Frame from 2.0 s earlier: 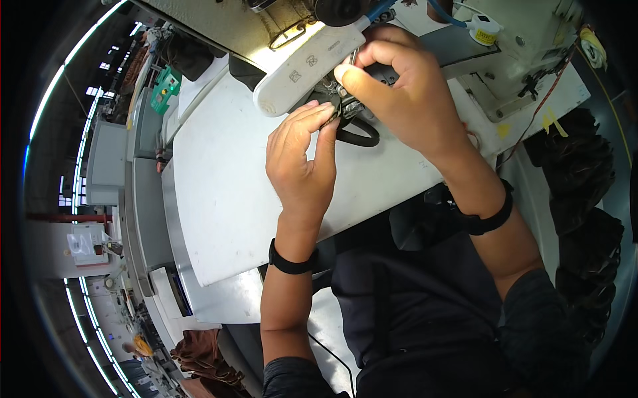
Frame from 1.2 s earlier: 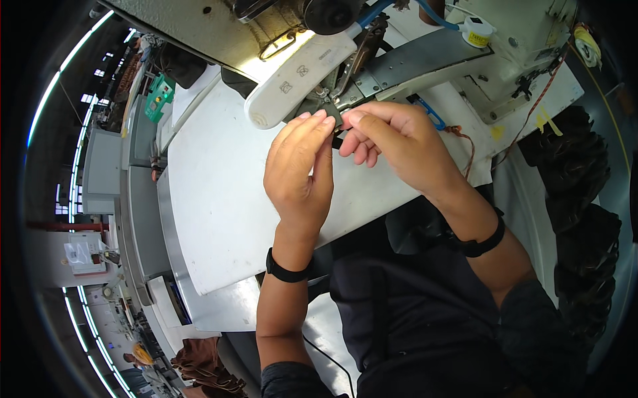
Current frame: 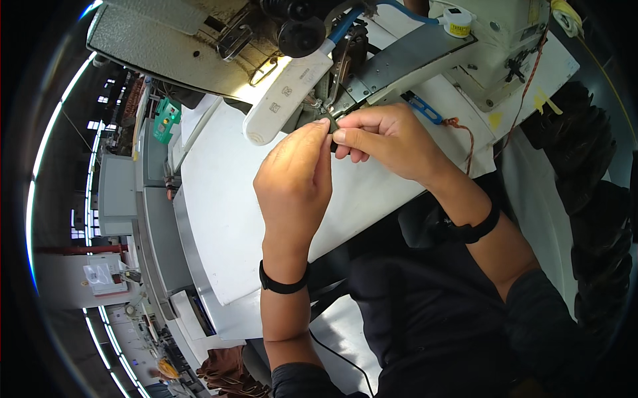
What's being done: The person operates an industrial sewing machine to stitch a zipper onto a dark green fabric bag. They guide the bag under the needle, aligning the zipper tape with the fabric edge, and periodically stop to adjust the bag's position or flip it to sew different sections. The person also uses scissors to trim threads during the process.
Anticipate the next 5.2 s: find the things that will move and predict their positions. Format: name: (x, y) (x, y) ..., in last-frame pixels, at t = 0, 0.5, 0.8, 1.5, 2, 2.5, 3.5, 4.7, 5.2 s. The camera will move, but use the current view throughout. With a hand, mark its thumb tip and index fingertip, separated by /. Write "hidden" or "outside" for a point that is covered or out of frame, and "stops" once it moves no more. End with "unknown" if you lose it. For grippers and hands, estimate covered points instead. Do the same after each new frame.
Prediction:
dark green fabric bag with zipper: (299, 114) (317, 123) (317, 117) (313, 111) (313, 103) (305, 111) (247, 107) (245, 108) (330, 132)
left hand: (327, 141)/(324, 123) (307, 128)/(303, 121) (316, 138)/(306, 120) (319, 130)/(316, 121) (315, 127)/(312, 121) (325, 145)/(327, 132) (328, 151)/(331, 128) (321, 134)/(322, 121) (318, 131)/(318, 121)
right hand: (343, 135)/(334, 137) (341, 135)/(339, 143) (343, 135)/(336, 144) (336, 135)/(338, 144) (335, 135)/(339, 143) (339, 143)/(334, 147) (349, 132)/(345, 148) (335, 117)/(331, 133) (333, 96)/(337, 114)

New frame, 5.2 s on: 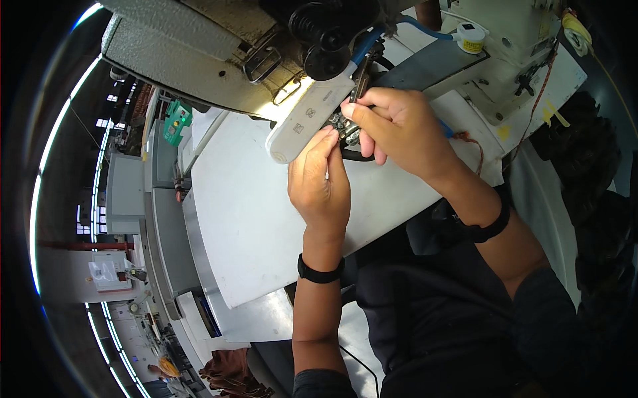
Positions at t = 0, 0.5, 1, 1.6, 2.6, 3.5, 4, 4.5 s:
dark green fabric bag with zipper: (344, 144) (341, 146) (335, 151) (336, 153) (337, 151) (282, 112) (287, 105) (288, 100)
left hand: (332, 142)/(334, 133) (327, 143)/(331, 131) (318, 142)/(329, 134) (318, 145)/(328, 135) (318, 142)/(326, 132) (333, 137)/(333, 128) (313, 142)/(319, 103) (302, 128)/(319, 107)

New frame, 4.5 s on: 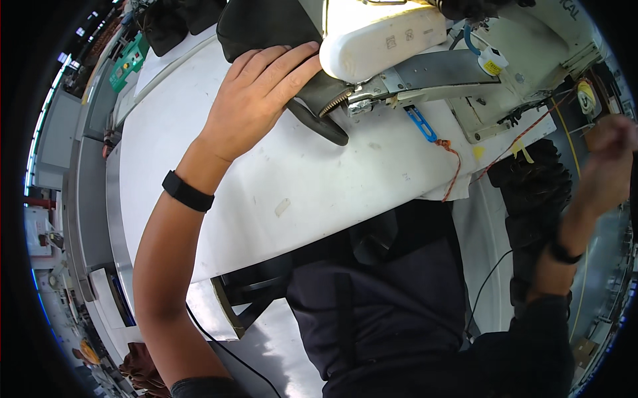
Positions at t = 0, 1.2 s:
dark green fabric bag with zipper: (279, 48) (267, 119)
left hand: (281, 86)/(313, 67) (237, 197)/(252, 122)
right hand: (582, 123)/(571, 97) (368, 127)/(358, 125)

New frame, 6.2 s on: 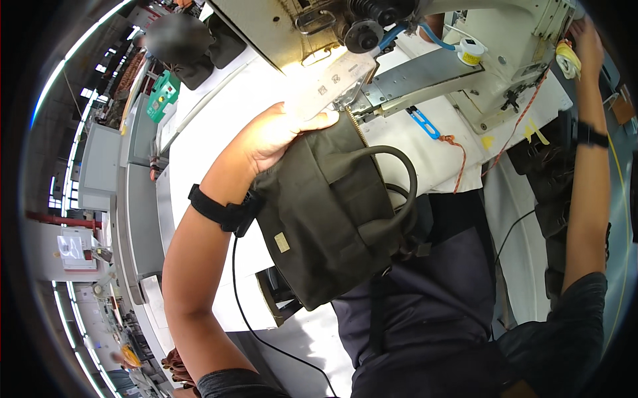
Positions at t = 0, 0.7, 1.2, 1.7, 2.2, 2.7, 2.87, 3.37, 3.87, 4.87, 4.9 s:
dark green fabric bag with zipper: (329, 214) (340, 214) (334, 213) (324, 201) (324, 196) (323, 199) (324, 199) (332, 192) (331, 182) (351, 207) (352, 202)
left hand: (336, 114)/(339, 106) (336, 116)/(337, 119) (334, 111)/(336, 111) (313, 93)/(322, 85) (328, 96)/(323, 87) (321, 101)/(315, 98) (319, 101)/(313, 99) (339, 76)/(329, 82) (316, 67)/(322, 73) (333, 176)/(322, 154) (347, 202)/(340, 177)

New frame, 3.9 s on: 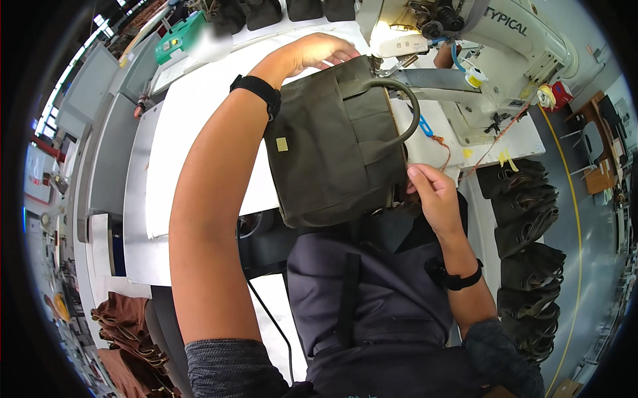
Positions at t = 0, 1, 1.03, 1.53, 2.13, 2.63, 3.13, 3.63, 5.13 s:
dark green fabric bag with zipper: (334, 144) (357, 160) (360, 155) (354, 152) (353, 145) (358, 144) (359, 141) (366, 148) (359, 130)
left hand: (357, 48)/(353, 57) (351, 128)/(345, 108) (357, 151)/(358, 129) (377, 179)/(386, 178) (374, 182)/(384, 182) (371, 185)/(383, 181) (373, 189)/(382, 183) (370, 184)/(384, 178) (397, 187)/(380, 139)
right hand: (409, 171)/(402, 168) (398, 176)/(398, 187) (398, 174)/(396, 186) (401, 165)/(392, 182) (388, 170)/(382, 185) (381, 170)/(380, 193) (385, 170)/(375, 188) (390, 162)/(384, 187) (394, 172)/(389, 196)

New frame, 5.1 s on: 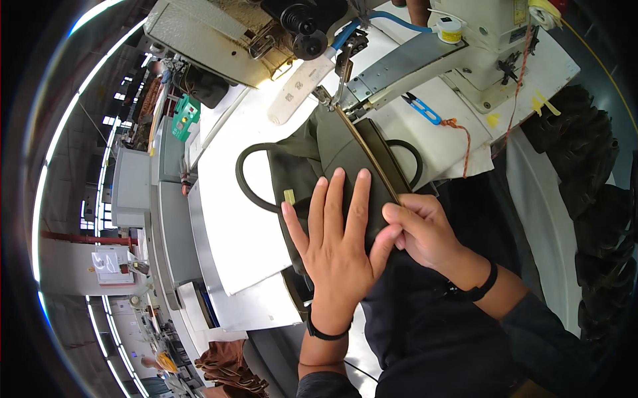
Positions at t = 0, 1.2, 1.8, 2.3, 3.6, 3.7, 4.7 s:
dark green fabric bag with zipper: (334, 179) (316, 158) (311, 144) (280, 133) (283, 131) (283, 131) (289, 132)
left hand: (395, 222)/(361, 176) (384, 189)/(346, 139) (364, 160)/(333, 125) (347, 139)/(322, 126) (328, 130)/(329, 121) (327, 129)/(329, 119) (324, 122)/(324, 111)
right hand: (389, 206)/(394, 231) (367, 169)/(379, 195) (348, 142)/(358, 170) (337, 118)/(348, 144) (344, 113)/(347, 130) (344, 112)/(348, 130) (471, 75)/(463, 74)

